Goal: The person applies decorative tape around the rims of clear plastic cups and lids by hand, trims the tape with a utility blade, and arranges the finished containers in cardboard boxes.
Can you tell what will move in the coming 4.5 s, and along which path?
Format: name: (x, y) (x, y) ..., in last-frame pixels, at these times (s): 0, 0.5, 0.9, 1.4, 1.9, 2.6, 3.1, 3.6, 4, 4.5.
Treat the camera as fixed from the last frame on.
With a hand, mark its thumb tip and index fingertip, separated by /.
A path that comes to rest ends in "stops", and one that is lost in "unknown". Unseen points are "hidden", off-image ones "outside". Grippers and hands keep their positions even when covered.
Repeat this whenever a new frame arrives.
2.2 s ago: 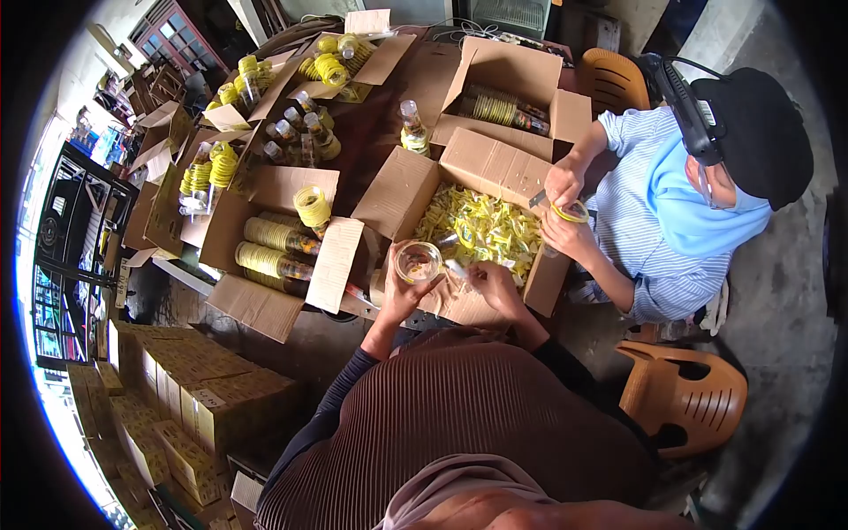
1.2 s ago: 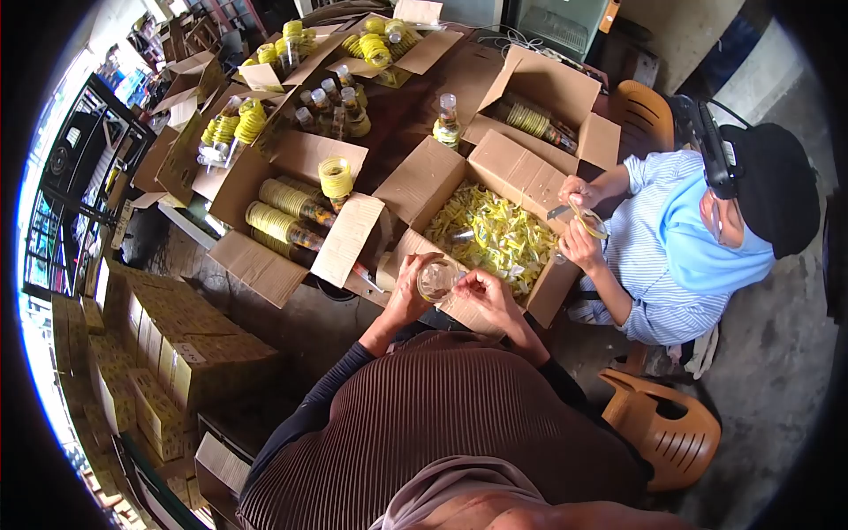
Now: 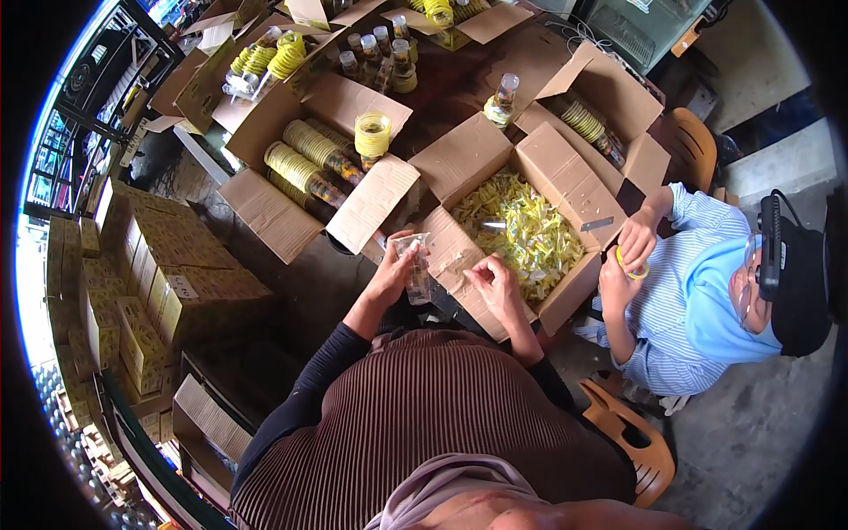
clear plastic cup: (415, 269) (359, 131) (367, 106) hidden hidden hidden hidden hidden hidden hidden
clear plastic cup with yellow rim: hidden hidden hidden hidden hidden hidden (508, 94) (511, 195) (508, 226) (516, 255)
left hand: (413, 241)/(413, 229) (366, 132)/(342, 114) (376, 114)/(368, 81) (391, 95)/(388, 61) (385, 129)/(390, 104) (511, 93)/(520, 62) (517, 103)/(525, 82) (514, 212)/(527, 190) (504, 238)/(515, 206) (513, 256)/(525, 231)
right hand: (469, 267)/(476, 267) (477, 272)/(480, 261) (485, 279)/(490, 271) (462, 303)/(469, 299) (432, 310)/(439, 306) (452, 353)/(459, 352) (476, 376)/(482, 374) (517, 357)/(521, 355) (535, 345)/(539, 340) (525, 259)/(541, 259)

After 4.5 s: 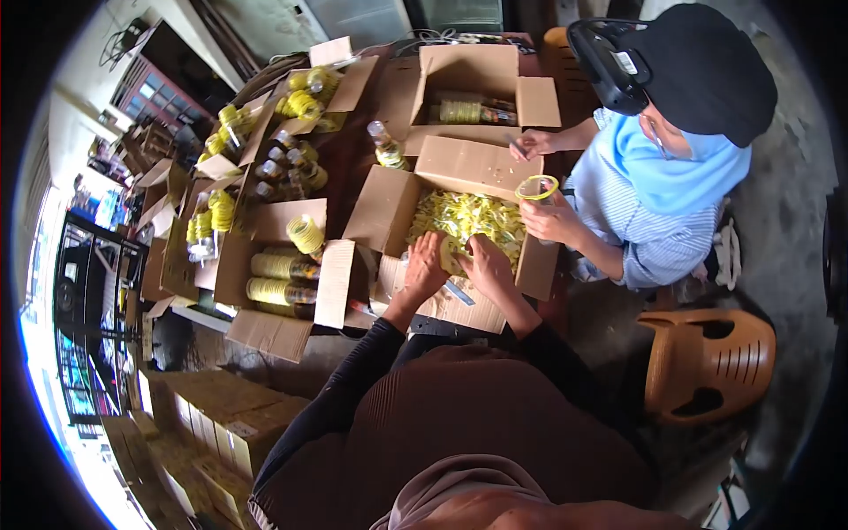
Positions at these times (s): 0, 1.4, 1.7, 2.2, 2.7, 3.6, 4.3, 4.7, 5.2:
clear plastic cup with yellow rim: (450, 254) (418, 251) (411, 243) (400, 228) (417, 238) (414, 242) (401, 252) (407, 263) (419, 289)
left hand: (451, 257)/(445, 232) (425, 267)/(417, 232) (420, 251)/(406, 219) (405, 243)/(390, 205) (413, 260)/(406, 215) (421, 251)/(401, 230) (405, 266)/(384, 239) (412, 270)/(396, 249) (436, 306)/(421, 276)
right hand: (460, 252)/(471, 244) (424, 231)/(430, 222) (478, 199)/(470, 207) (442, 212)/(447, 208) (422, 228)/(423, 223) (425, 209)/(425, 216) (440, 229)/(445, 228) (411, 258)/(424, 242) (415, 280)/(417, 269)

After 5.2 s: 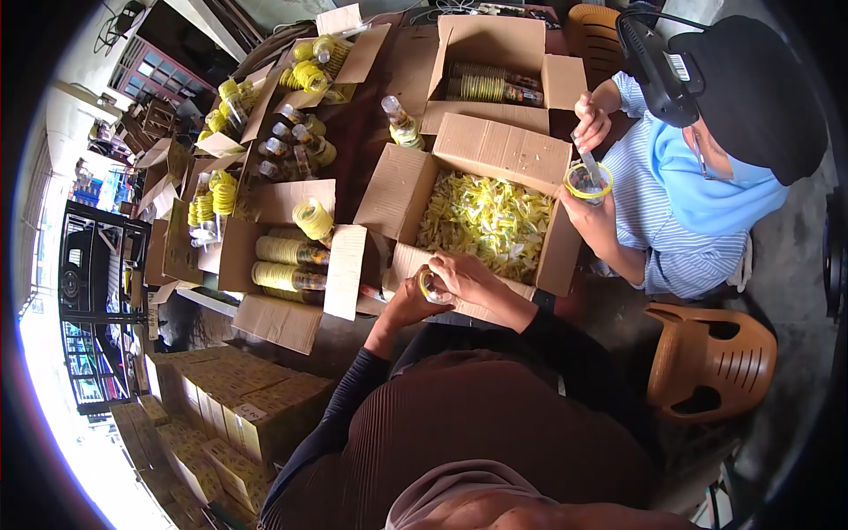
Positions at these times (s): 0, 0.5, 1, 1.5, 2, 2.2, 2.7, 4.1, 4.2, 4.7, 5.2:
metal utility blade: (471, 286) (470, 287) (448, 231) (440, 223) (421, 214) (434, 236) (463, 284) stops
clear plastic cup with yellow rim: (436, 285) (440, 265) (432, 249) (416, 231) (404, 219) (384, 216) (396, 227) (408, 251) (405, 254) (406, 266) (411, 250)
left hand: (454, 304)/(439, 270) (446, 273)/(431, 247) (442, 255)/(422, 230) (428, 239)/(406, 213) (415, 220)/(398, 207) (397, 218)/(384, 210) (412, 242)/(399, 214) (411, 267)/(416, 231) (404, 261)/(413, 231) (410, 253)/(422, 243) (416, 248)/(422, 233)
right hand: (432, 275)/(435, 263) (440, 245)/(451, 247) (452, 214)/(445, 220) (458, 209)/(448, 216) (439, 197)/(435, 199) (422, 193)/(422, 199) (450, 217)/(454, 207) (439, 240)/(438, 238) (428, 246)/(434, 234) (429, 256)/(427, 249) (433, 256)/(431, 250)

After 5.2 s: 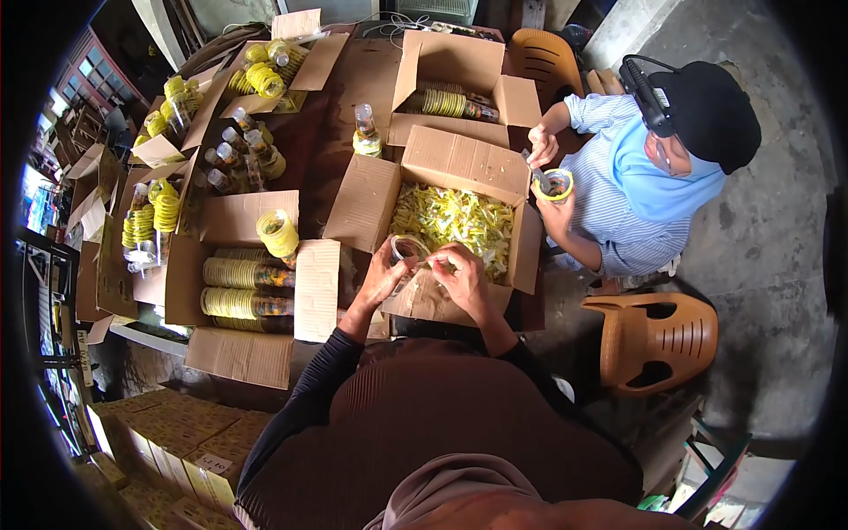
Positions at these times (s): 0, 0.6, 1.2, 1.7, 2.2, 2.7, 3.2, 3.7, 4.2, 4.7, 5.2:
clear plastic cup with yellow rim: (407, 258) (429, 254) (411, 267) (410, 281) (409, 270) (424, 284) (427, 265) (417, 269) (417, 250) (430, 257) (427, 267)
left hand: (413, 256)/(411, 242) (428, 262)/(428, 236) (399, 261)/(413, 245) (410, 266)/(414, 258) (408, 247)/(408, 247) (404, 228)/(415, 236) (430, 265)/(428, 256) (417, 273)/(418, 267) (413, 269)/(417, 263) (432, 272)/(427, 227) (433, 246)/(424, 234)
right hand: (434, 262)/(433, 256) (458, 232)/(459, 228) (455, 234)/(450, 224) (421, 266)/(425, 262) (428, 258)/(429, 253) (444, 260)/(443, 256) (447, 261)/(446, 255) (467, 233)/(471, 230) (468, 240)/(468, 226) (455, 253)/(451, 259) (459, 260)/(461, 259)

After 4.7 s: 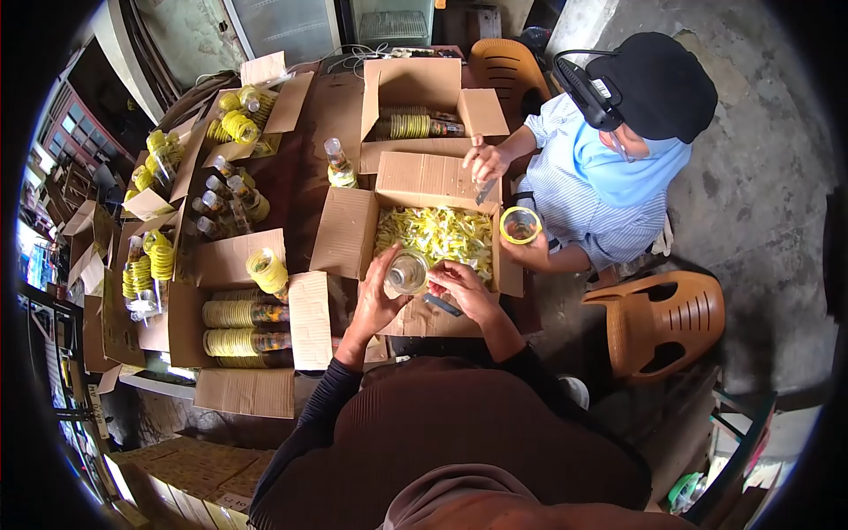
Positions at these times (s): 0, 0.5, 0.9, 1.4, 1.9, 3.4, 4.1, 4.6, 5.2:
clear plastic cup with yellow rim: (407, 274) (408, 284) (404, 280) (414, 286) (530, 320) (604, 443) (386, 332) (236, 244) hidden
left hand: (412, 289)/(399, 246) (410, 264)/(403, 254) (388, 259)/(399, 257) (407, 269)/(396, 264) (434, 300)/(434, 290) (488, 390)/(481, 379) (397, 337)/(376, 307) (253, 255)/(235, 224) (278, 226)/(266, 212)
right hand: (431, 267)/(429, 274) (439, 274)/(442, 272) (435, 288)/(435, 286) (423, 310)/(428, 292) (534, 340)/(544, 327) (613, 441)/(618, 437) (468, 361)/(471, 332) (443, 338)/(441, 323) (450, 336)/(451, 323)

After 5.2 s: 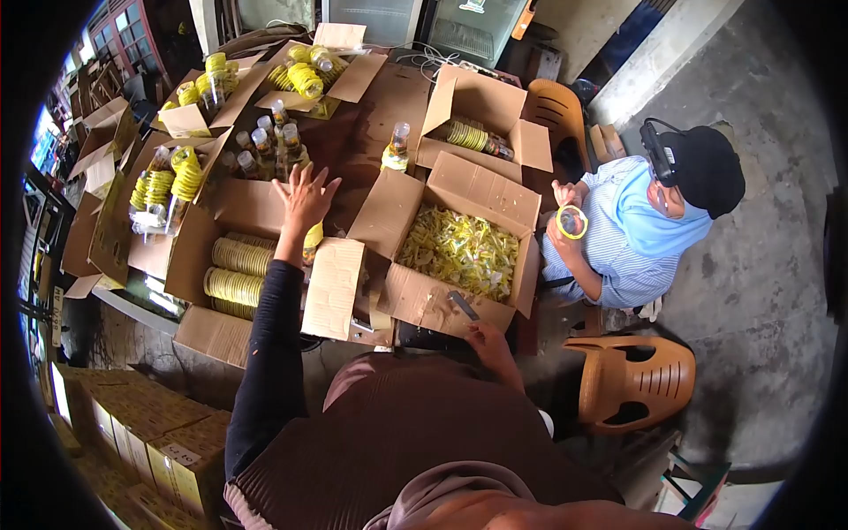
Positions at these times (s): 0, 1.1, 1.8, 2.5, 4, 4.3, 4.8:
stack of yellow-rimmed plastic cups: (396, 150) (377, 132) (473, 243) (471, 278) (425, 249) (428, 260) (445, 233)
clear plastic cup with yellow rim: hidden hidden hidden hidden (485, 267) (517, 262) (536, 288)
left hand: (336, 183)/(326, 167) (356, 117)/(336, 116) (421, 214)/(416, 213) (468, 294)/(477, 251) (459, 270)/(473, 235) (437, 247)/(443, 214) (472, 256)/(490, 213)
right hand: (467, 335)/(470, 324) (480, 357)/(485, 348) (506, 271)/(533, 237) (468, 293)/(486, 255) (462, 277)/(497, 248) (512, 278)/(547, 254) (521, 303)/(552, 259)

